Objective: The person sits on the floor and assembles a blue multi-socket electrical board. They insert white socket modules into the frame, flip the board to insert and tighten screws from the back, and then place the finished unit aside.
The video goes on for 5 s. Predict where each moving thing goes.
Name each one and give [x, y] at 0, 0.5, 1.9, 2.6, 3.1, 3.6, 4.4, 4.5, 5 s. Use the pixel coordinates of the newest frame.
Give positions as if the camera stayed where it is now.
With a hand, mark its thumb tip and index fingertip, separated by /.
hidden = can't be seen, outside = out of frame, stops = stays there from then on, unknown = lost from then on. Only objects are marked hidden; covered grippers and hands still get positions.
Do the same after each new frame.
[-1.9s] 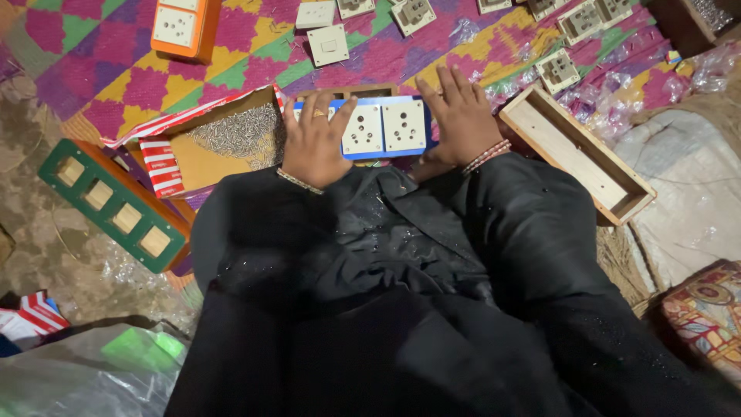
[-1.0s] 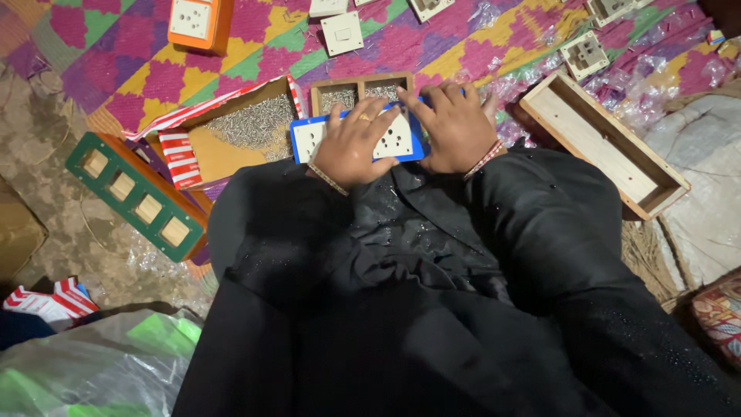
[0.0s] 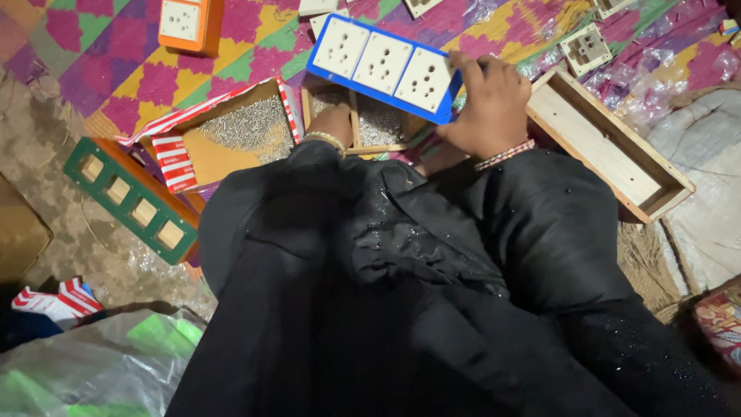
blue board with three white sockets: [399, 72] [397, 84] [386, 114] [385, 115] [381, 117] stops
left hand: [342, 120]/[344, 112] [339, 117]/[336, 118] [262, 109]/[255, 105] [338, 100]/[328, 103] [322, 81]/[323, 70] [382, 98]/[376, 95] [381, 122]/[388, 100] [380, 122]/[388, 101] [371, 121]/[386, 99]
right hand: [442, 124]/[453, 57] [441, 127]/[445, 69] [435, 149]/[430, 87] [429, 149]/[426, 93] [428, 151]/[424, 96] [427, 148]/[420, 99] [426, 153]/[417, 106] [424, 153]/[415, 104] [425, 150]/[413, 101]

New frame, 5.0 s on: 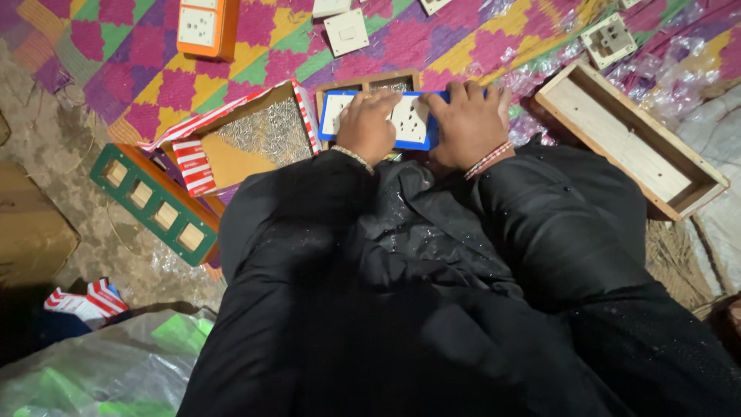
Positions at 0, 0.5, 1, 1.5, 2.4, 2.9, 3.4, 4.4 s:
left hand: [384, 120]/[399, 97] [384, 113]/[394, 88] [386, 97]/[385, 84] [389, 100]/[389, 88] [282, 123]/[271, 123] [287, 119]/[281, 119] [351, 112]/[355, 108] [393, 148]/[388, 148]

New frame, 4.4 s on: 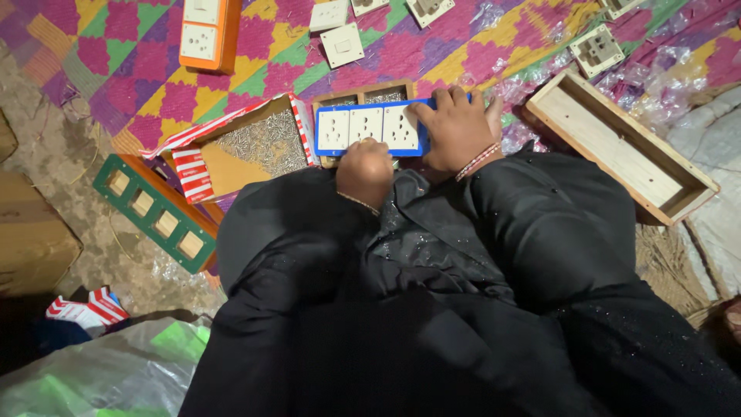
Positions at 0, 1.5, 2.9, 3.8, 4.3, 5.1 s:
left hand: [388, 154]/[384, 155] [292, 141]/[288, 143] [402, 119]/[399, 112] [403, 108]/[398, 108] [408, 125]/[408, 127] [412, 124]/[407, 116]
right hand: [430, 149]/[413, 105] [424, 157]/[415, 93] [430, 157]/[409, 107] [422, 163]/[408, 85] [424, 150]/[401, 85] [431, 160]/[409, 87]

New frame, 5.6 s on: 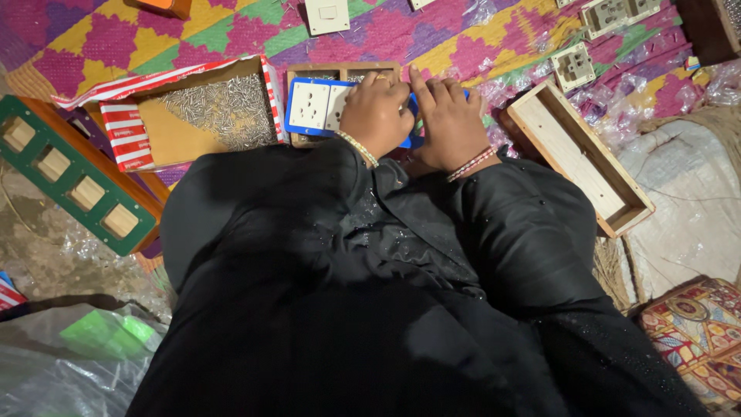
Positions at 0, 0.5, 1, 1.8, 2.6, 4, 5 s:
blue board with three white sockets: [366, 112] [364, 111] [365, 113] [367, 115] [362, 113] [366, 107] [373, 95]
left hand: [404, 109]/[403, 98] [409, 94]/[406, 83] [394, 85]/[392, 80] [401, 96]/[398, 87] [256, 49]/[253, 45] [393, 131]/[389, 129] [397, 141]/[401, 121]
right hand: [414, 152]/[415, 68] [416, 152]/[418, 67] [417, 155]/[417, 72] [414, 152]/[410, 73] [418, 150]/[404, 78] [417, 149]/[404, 89] [414, 147]/[414, 77]

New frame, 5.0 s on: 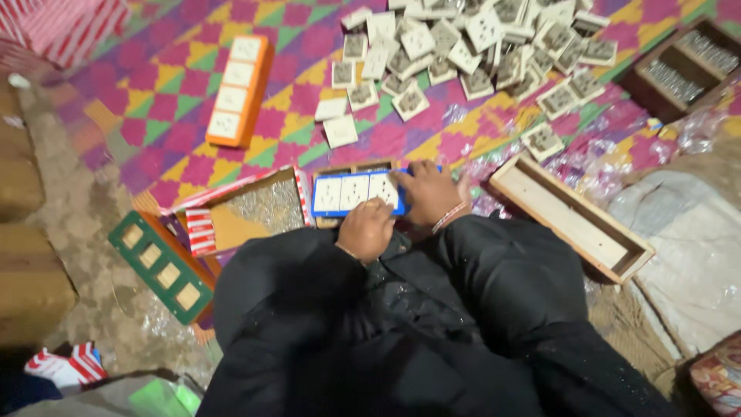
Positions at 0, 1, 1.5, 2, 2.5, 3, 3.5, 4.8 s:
blue board with three white sockets: [369, 192] [358, 171] [358, 169] [369, 174] [372, 176] [399, 176] [416, 176] [419, 179]
left hand: [392, 222]/[392, 207] [352, 187]/[354, 187] [347, 187]/[345, 185] [356, 190]/[354, 188] [360, 190]/[359, 189] [348, 174]/[347, 177] [338, 196]/[339, 197] [370, 195]/[369, 194]
right hand: [406, 225]/[397, 177] [391, 212]/[415, 167] [375, 237]/[384, 179] [376, 236]/[372, 190] [382, 234]/[376, 188] [402, 215]/[404, 172] [425, 203]/[422, 173] [428, 201]/[423, 177]

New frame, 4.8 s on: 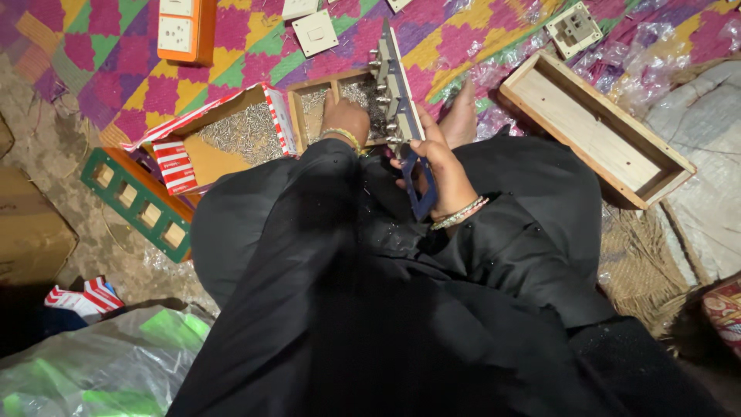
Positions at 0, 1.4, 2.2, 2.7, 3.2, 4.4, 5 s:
blue board with three white sockets: [406, 112] [394, 126] [393, 124] [393, 126] [393, 125] [395, 118] [393, 118]
left hand: [360, 121]/[359, 118] [384, 117]/[383, 116] [384, 116]/[385, 116] [386, 119]/[384, 120] stops
right hand: [418, 145]/[415, 106] [408, 149]/[403, 116] [407, 150]/[402, 115] [404, 152]/[402, 114] stops

